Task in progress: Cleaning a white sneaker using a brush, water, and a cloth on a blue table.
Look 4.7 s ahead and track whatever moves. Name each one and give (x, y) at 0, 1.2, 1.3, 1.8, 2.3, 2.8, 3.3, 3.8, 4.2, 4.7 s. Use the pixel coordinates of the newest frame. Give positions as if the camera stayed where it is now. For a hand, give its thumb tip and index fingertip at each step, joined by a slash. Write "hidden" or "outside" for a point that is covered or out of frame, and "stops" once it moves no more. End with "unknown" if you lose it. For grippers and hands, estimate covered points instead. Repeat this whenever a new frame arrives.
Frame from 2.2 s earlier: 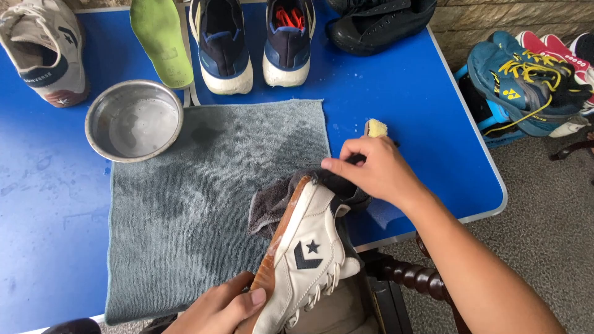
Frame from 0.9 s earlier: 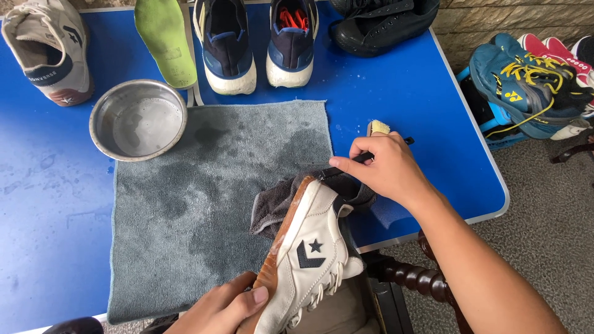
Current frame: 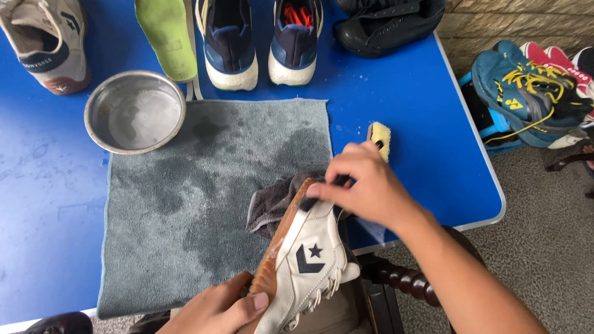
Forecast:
white sneaker with gum sole: (299, 262) (287, 265) (292, 263) (287, 269) (285, 263) (290, 261) stops
thin black brush: (342, 179) (311, 230) (333, 202) (317, 226) (317, 225) (351, 176) (361, 161) (339, 184) (354, 156) (349, 174)
left hand: (269, 293)/(258, 305) (271, 301)/(247, 294) (269, 295)/(247, 290) (269, 308)/(237, 289) (264, 296)/(236, 291) (262, 295)/(240, 294) (262, 293)/(247, 288) (260, 278)/(262, 277) (254, 275)/(263, 282) (259, 280)/(258, 280)
right hand: (310, 198)/(332, 194) (275, 248)/(305, 239) (297, 209)/(326, 208) (285, 250)/(318, 236) (283, 250)/(317, 228) (321, 200)/(347, 178) (322, 178)/(356, 169) (306, 205)/(340, 191) (320, 165)/(349, 163) (316, 192)/(343, 187)

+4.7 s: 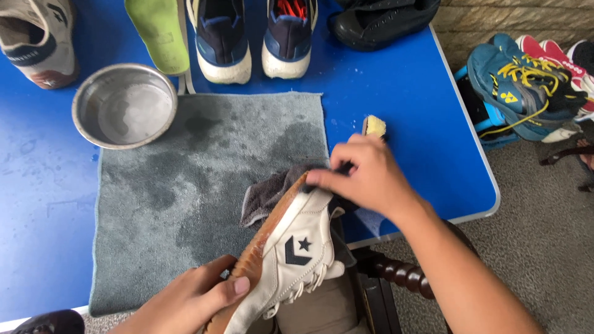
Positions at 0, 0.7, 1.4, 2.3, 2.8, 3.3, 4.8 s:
thin black brush: (343, 167) (350, 162) (359, 151) (338, 171) (318, 206) (326, 201) (331, 214)
left hand: (253, 275)/(252, 275) (251, 271)/(247, 265) (251, 272)/(253, 285) (254, 270)/(254, 283) (255, 274)/(244, 289) (260, 286)/(236, 291) (255, 283)/(233, 261)
right hand: (310, 185)/(338, 181) (313, 171)/(345, 180) (323, 159)/(351, 158) (306, 190)/(330, 187) (290, 226)/(296, 219) (298, 219)/(304, 210) (294, 220)/(308, 230)

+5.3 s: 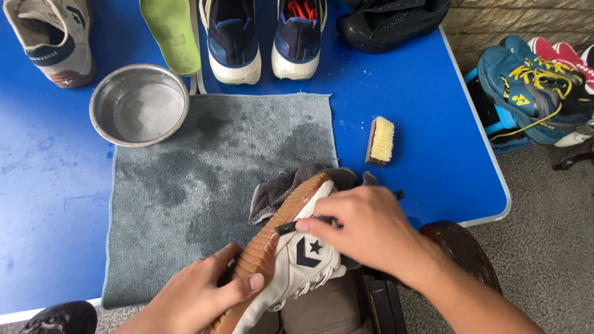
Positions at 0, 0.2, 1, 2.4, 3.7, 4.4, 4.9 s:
white sneaker with gum sole: (288, 251) (288, 250) (282, 244) (281, 234) (249, 193) (259, 204) (280, 233)
thin black brush: (332, 219) (338, 210) (336, 200) (329, 184) (333, 180) (283, 172) (283, 172)
dark gray cloth: (281, 192) (281, 192) (281, 192) (281, 192) (281, 192) (323, 234) (339, 232)
left hand: (262, 277)/(243, 282) (263, 272)/(248, 283) (250, 261)/(238, 274) (257, 258)/(240, 252) (208, 233)/(213, 243) (225, 240)/(221, 249) (259, 274)/(220, 259)
right hand: (298, 223)/(320, 236) (305, 212)/(319, 227) (310, 202)/(326, 207) (306, 193)/(319, 204) (348, 182)/(349, 180) (367, 202)/(368, 203) (360, 154)/(372, 135)

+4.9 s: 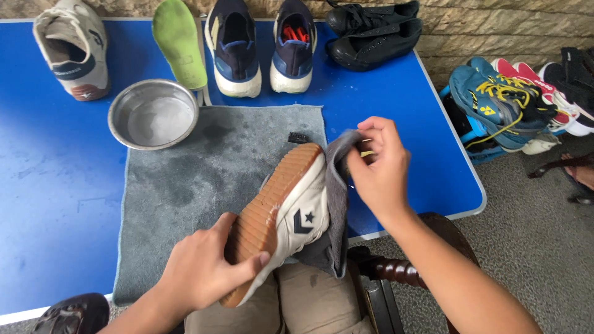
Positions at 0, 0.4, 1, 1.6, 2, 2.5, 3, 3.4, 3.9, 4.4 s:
white sneaker with gum sole: (283, 220) (275, 221) (261, 221) (276, 214) (272, 211) (283, 214) (271, 184) (228, 143) (270, 186) (289, 231)
thin black brush: (306, 140) (306, 140) (306, 140) (306, 140) (306, 140) (306, 140) (306, 140) (306, 140) (328, 150) (290, 79)
dark gray cloth: (336, 209) (318, 211) (281, 203) (316, 213) (283, 235) (345, 173) (348, 181) (317, 196) (339, 214) (339, 214)
left hand: (266, 256)/(229, 246) (260, 247)/(223, 244) (256, 236)/(220, 248) (259, 243)/(232, 230) (254, 244)/(225, 225) (251, 254)/(234, 217) (241, 231)/(226, 194) (193, 214)/(195, 166) (236, 231)/(252, 215) (264, 257)/(240, 246)
right hand: (350, 146)/(359, 129) (307, 169)/(311, 145) (282, 198)/(271, 195) (315, 170)/(310, 163) (276, 232)/(266, 233) (364, 137)/(361, 129) (384, 134)/(379, 129) (336, 145)/(324, 145) (351, 152)/(331, 162) (329, 90)/(326, 88)

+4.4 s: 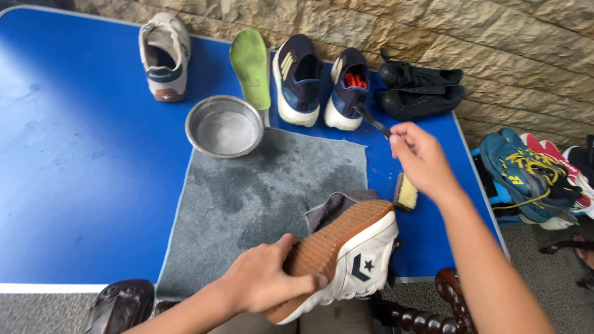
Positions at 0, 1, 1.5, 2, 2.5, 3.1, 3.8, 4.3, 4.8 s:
white sneaker with gum sole: (345, 260) (326, 265) (337, 260) (339, 221) (330, 233) (346, 258) (343, 243) (339, 241) (329, 237)
thin black brush: (382, 129) (238, 94) (367, 134) (434, 194) (420, 207) (431, 215) (433, 229) (423, 232) (431, 222)
left hand: (324, 280)/(292, 265) (329, 279)/(282, 260) (319, 321)/(280, 255) (307, 264)/(310, 235) (316, 283)/(293, 240) (332, 315)/(299, 283) (327, 297)/(316, 293) (329, 295)/(317, 293) (321, 294)/(309, 281)
right hand: (393, 139)/(388, 136) (265, 109)/(257, 92) (373, 137)/(371, 122) (423, 196)/(414, 209) (398, 214)/(401, 226) (410, 215)/(418, 230) (388, 242)/(391, 237) (376, 253)/(388, 253) (376, 234)/(386, 233)

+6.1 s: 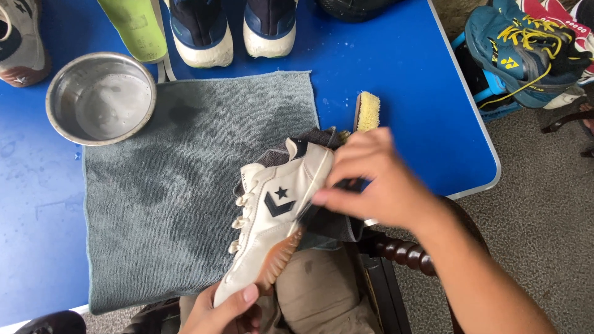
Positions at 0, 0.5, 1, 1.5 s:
thin black brush: (342, 186) (344, 170) (356, 155) (355, 155)
left hand: (254, 289)/(257, 291) (243, 284)/(251, 282) (240, 284)/(244, 292) (242, 284)/(237, 290)
right hand: (317, 205)/(326, 196) (313, 194)/(328, 186) (325, 179)/(338, 172) (328, 178)/(338, 171)

